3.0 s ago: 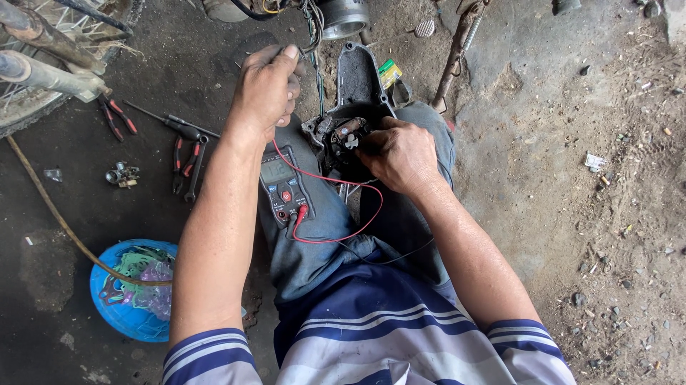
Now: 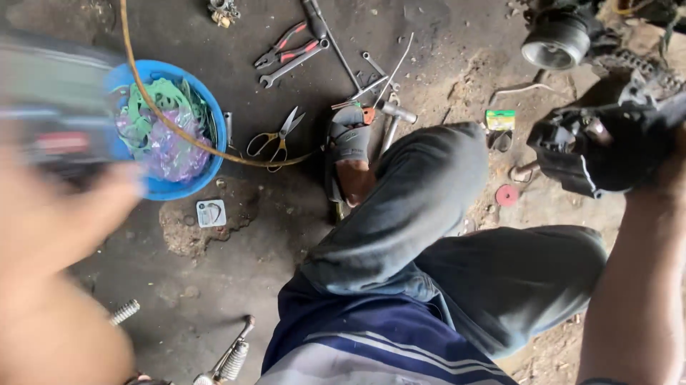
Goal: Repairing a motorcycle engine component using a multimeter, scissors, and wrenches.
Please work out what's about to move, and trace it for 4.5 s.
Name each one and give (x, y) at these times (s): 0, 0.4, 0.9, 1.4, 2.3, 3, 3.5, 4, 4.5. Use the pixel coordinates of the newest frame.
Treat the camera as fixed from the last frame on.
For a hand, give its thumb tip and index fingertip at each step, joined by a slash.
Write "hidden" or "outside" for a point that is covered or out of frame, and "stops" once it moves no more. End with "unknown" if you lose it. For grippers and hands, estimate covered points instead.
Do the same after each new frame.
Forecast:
digital multimeter with test leads: (56, 112) (243, 146) (255, 127) hidden hidden hidden hidden hidden hidden
black engine cover with stator coil: (609, 139) (572, 167) (572, 160) (564, 159) (609, 146) (590, 147) (603, 151) (611, 154) (620, 160)
long screwdriver with olive handle: hidden hidden hidden (386, 182) (408, 168) (612, 184) (620, 163) (624, 143) (644, 154)
left hand: (177, 163)/(88, 65) (263, 152)/(233, 144) (246, 170)/(231, 155) unknown
right hand: (655, 130)/(628, 112) (628, 155)/(602, 141) (641, 156)/(621, 146) (615, 167)/(591, 158) outside/(673, 145) (669, 161)/(635, 145) (674, 192)/outside (607, 170)/(601, 170) (611, 185)/(605, 181)

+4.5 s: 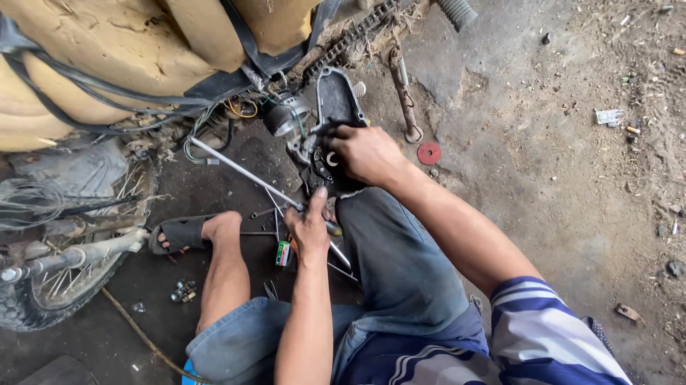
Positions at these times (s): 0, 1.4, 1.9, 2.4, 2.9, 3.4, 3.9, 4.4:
black engine cover with stator coil: (328, 139) (315, 123) (306, 124) (302, 126) (299, 136) (292, 135) stops
long screwdriver with olive handle: (270, 188) (296, 229) (287, 220) (261, 204) (265, 214) (241, 228) (225, 234) (229, 238)
left hand: (320, 190)/(320, 208) (313, 271)/(299, 252) (306, 246)/(295, 232) (274, 239)/(267, 210) (275, 246)/(265, 227) (258, 244)/(255, 225) (243, 242)/(236, 219) (257, 244)/(247, 227)
right hand: (346, 149)/(344, 150) (339, 125)/(323, 105) (328, 131)/(319, 119) (323, 137)/(306, 111) (313, 142)/(294, 116) (311, 141)/(289, 116) (310, 139)/(294, 127) (306, 140)/(299, 133)

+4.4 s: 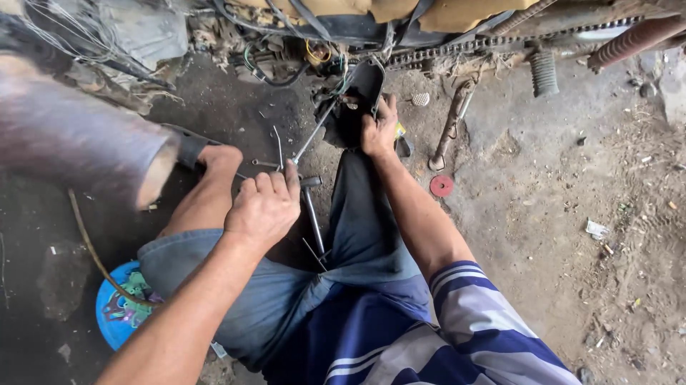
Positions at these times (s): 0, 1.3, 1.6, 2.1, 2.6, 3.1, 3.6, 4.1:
left hand: (287, 181)/(286, 161) (282, 179)/(264, 153) (266, 158)/(272, 178) (273, 172)/(264, 161) (286, 176)/(280, 166) (292, 175)/(295, 189) (285, 198)/(285, 183) (282, 195)/(269, 177)
right hand: (363, 119)/(362, 109) (361, 120)/(360, 110) (369, 120)/(364, 99) (371, 119)/(368, 102) (365, 113)/(372, 95) (330, 140)/(324, 131) (318, 125)/(310, 130) (314, 128)/(305, 123)

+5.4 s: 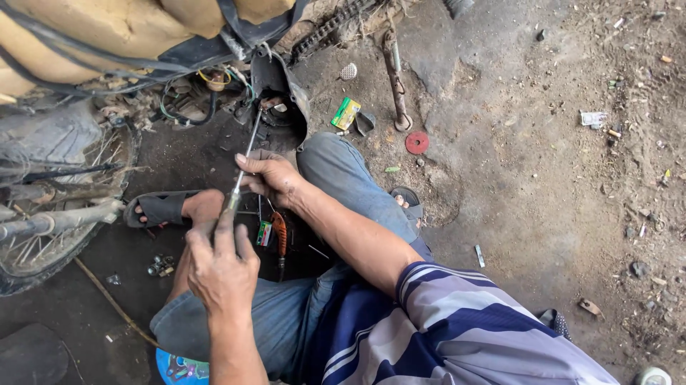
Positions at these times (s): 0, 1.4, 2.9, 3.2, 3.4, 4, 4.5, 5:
long screwdriver with olive handle: (238, 184) (265, 179) (265, 178) (243, 175) (262, 179) (263, 180) (253, 180) (244, 180)
left hand: (247, 228)/(226, 210) (268, 206)/(256, 197) (258, 196)/(269, 199) (232, 200)/(232, 177) (254, 194)/(264, 204) (273, 209)/(260, 198) (262, 214)/(237, 188) (247, 212)/(238, 193)
right hand: (241, 159)/(244, 166) (287, 126)/(308, 95) (294, 116)/(285, 86) (291, 116)/(283, 86) (293, 115)/(283, 86) (285, 115)/(286, 80) (288, 111)/(289, 80) (290, 115)/(287, 86)

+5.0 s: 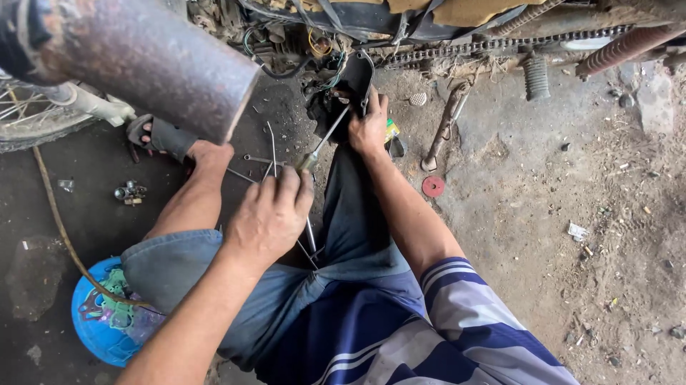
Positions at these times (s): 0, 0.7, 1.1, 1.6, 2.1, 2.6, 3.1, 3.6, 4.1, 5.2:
black engine cover with stator coil: (344, 99) (335, 115) (339, 105) (342, 108) (342, 106) (353, 96) stops
long screwdriver with olive handle: (312, 157) (303, 164) (299, 169) (308, 175) (306, 172) (335, 161) (340, 165) (339, 170) (336, 171) (288, 174)
left hand: (298, 188)/(299, 166) (298, 198)/(290, 174) (285, 198)/(284, 175) (291, 191)/(295, 197) (298, 201)/(294, 189) (317, 181)/(328, 195) (352, 219)/(306, 209) (349, 235)/(313, 205) (334, 227)/(315, 202) (265, 215)/(243, 206)
right hand: (349, 109)/(364, 83) (356, 121)/(364, 89) (356, 120)/(360, 94) (357, 121)/(361, 93) (356, 120)/(360, 97) (353, 134)/(338, 133) (352, 134)/(338, 131) (349, 143)/(341, 139) (347, 142)/(340, 144) (358, 110)/(346, 108)

